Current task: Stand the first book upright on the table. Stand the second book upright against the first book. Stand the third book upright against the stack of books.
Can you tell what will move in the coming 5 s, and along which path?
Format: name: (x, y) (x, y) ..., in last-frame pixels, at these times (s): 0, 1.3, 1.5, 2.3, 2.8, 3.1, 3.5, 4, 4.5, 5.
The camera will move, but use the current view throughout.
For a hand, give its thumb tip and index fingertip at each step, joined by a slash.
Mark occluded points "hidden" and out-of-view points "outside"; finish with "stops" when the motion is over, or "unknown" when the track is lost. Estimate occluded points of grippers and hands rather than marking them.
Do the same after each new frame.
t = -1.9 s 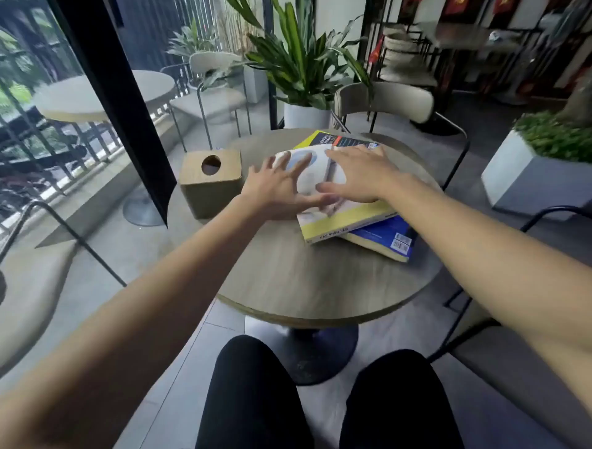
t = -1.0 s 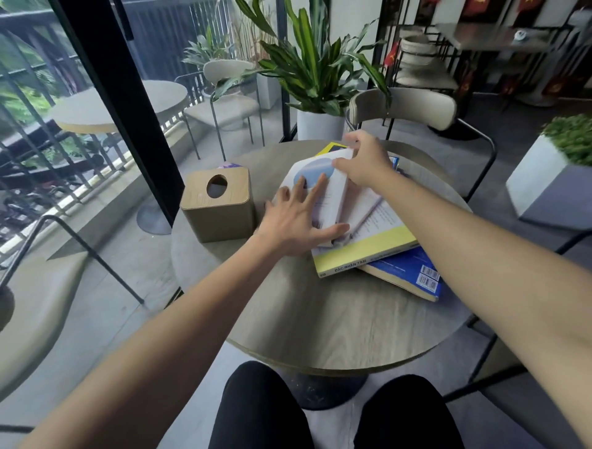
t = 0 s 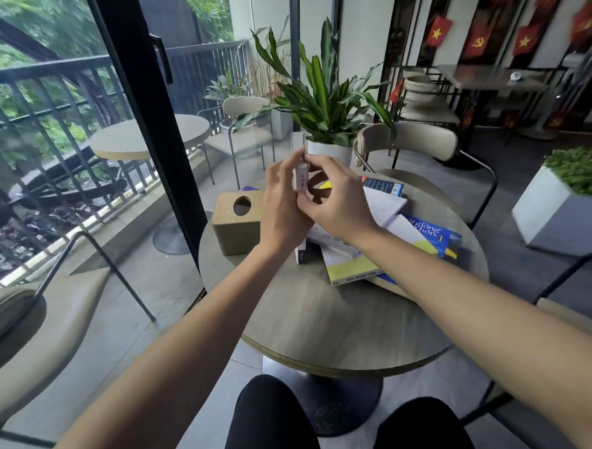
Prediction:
thin pale pink book: (363, 218) (351, 220) (349, 209) (315, 207) (313, 207) (312, 209) (310, 208) stops
white book with yellow band: (370, 255) (370, 255) (370, 255) (370, 255) (370, 255) (368, 252) (368, 254) (335, 225) (317, 217) (321, 213)
left hand: (314, 196)/(300, 150) (313, 194)/(300, 157) (316, 195)/(304, 158) (322, 195)/(305, 158) (316, 195)/(299, 157) (315, 194)/(298, 158) (316, 194)/(299, 158) (320, 192)/(303, 157) (344, 214)/(303, 151) (339, 224)/(300, 186)
right hand: (303, 189)/(307, 157) (357, 212)/(399, 186) (364, 178)/(391, 163) (296, 158)/(309, 143) (341, 206)/(361, 188) (343, 241)/(393, 210) (350, 232)/(397, 204) (341, 175)/(349, 176) (321, 148)/(322, 154) (310, 139)/(303, 151)

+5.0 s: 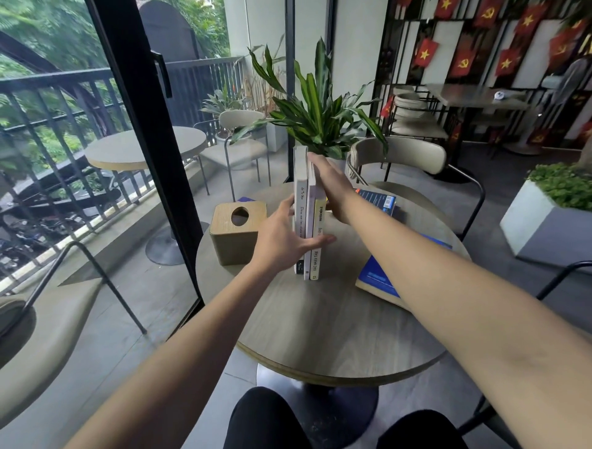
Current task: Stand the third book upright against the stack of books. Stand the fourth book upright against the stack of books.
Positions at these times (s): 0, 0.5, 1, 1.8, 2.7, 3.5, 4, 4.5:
white book with blue circle: (300, 213) (305, 212) (309, 210) (311, 211) (311, 213) (315, 210) stops
thin pale pink book: (309, 215) (315, 214) (318, 214) (320, 214) (320, 216) (324, 214) stops
white book with yellow band: (318, 224) (326, 226) (336, 224) (337, 222) (333, 222) (337, 219) stops
blue paperback book: (393, 273) (393, 273) (406, 269) (390, 222) (352, 215) (356, 209) (354, 210) (351, 214)
left hand: (335, 235)/(297, 198) (336, 237)/(301, 202) (336, 237)/(306, 205) (345, 233)/(307, 204) (348, 250)/(304, 200) (359, 256)/(304, 199) (352, 245)/(306, 209) (345, 244)/(305, 209)
right hand: (307, 153)/(300, 165) (329, 166)/(314, 182) (391, 245)/(423, 238) (408, 157)/(412, 169) (322, 166)/(337, 158) (316, 187)/(341, 152) (320, 190)/(345, 151) (373, 212)/(387, 175)

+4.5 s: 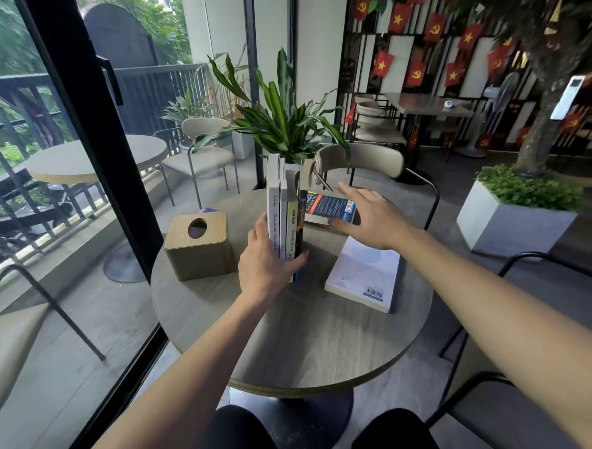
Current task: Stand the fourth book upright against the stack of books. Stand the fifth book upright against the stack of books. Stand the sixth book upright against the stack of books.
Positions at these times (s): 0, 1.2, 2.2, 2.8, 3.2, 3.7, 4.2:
white book with blue circle: (274, 217) (274, 217) (266, 216) (265, 216) (273, 212) (270, 203) (270, 205)
thin pale pink book: (283, 219) (283, 219) (276, 218) (276, 218) (283, 214) (280, 206) (279, 206)
white book with yellow band: (291, 226) (292, 226) (287, 226) (287, 227) (293, 223) (289, 214) (289, 216)
blue paperback book: (301, 222) (302, 222) (295, 220) (295, 221) (301, 215) (298, 203) (298, 205)
pale lavender book: (364, 272) (354, 248) (306, 220) (301, 222) (308, 214) (305, 202) (305, 204)
thick dark book with orange band: (327, 208) (327, 208) (327, 208) (327, 208) (327, 208) (321, 193) (320, 201)
left hand: (306, 251)/(265, 218) (310, 252)/(266, 216) (317, 251)/(260, 216) (315, 249)/(253, 210) (313, 244)/(261, 208) (310, 236)/(262, 203) (309, 236)/(263, 208)
right hand: (330, 218)/(343, 181) (360, 197)/(375, 203) (294, 166)/(306, 179) (305, 165)/(306, 204) (307, 211)/(317, 190) (308, 211)/(320, 190) (300, 210)/(324, 198)

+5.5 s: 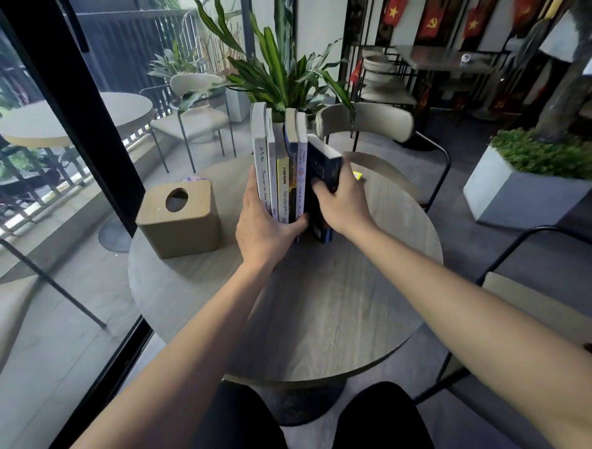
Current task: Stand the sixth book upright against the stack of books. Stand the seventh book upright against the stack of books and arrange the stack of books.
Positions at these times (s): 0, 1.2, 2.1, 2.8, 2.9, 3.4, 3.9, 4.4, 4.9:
thick dark book with orange band: (323, 188) (314, 190) (314, 185) (316, 193) (316, 193) (314, 194) (314, 190) (311, 192) (308, 189)
bright yellow book: (355, 175) (355, 175) (335, 173) (339, 171) (339, 175) (327, 177) (325, 174) (322, 175) (314, 169)
left hand: (306, 213)/(255, 174) (323, 217)/(253, 183) (322, 218)/(258, 186) (311, 227)/(260, 176) (305, 230)/(258, 175) (289, 236)/(265, 179) (293, 225)/(265, 177) (289, 225)/(254, 174) (277, 224)/(248, 168)
right hand: (315, 179)/(323, 158) (340, 179)/(331, 153) (314, 187)/(350, 166) (334, 205)/(331, 188) (325, 216)/(322, 198) (298, 236)/(309, 195) (294, 228)/(306, 193) stops

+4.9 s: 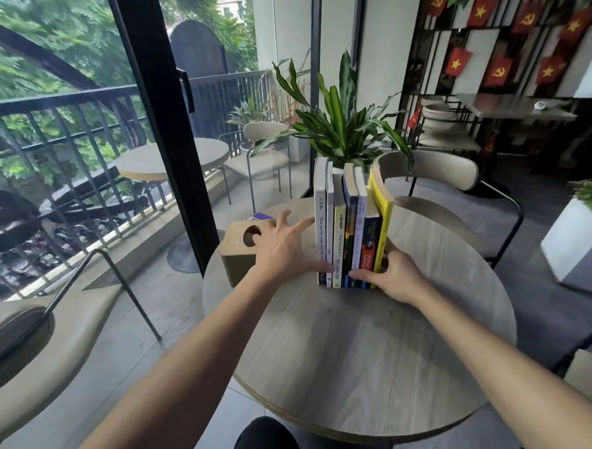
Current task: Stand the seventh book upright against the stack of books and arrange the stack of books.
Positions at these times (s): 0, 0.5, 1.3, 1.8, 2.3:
wooden tissue box: (250, 252) (285, 251) stops
left hand: (335, 268)/(312, 213) (336, 270)/(323, 219) (336, 275)/(318, 207) (336, 274)/(324, 219) (342, 269)/(323, 211)

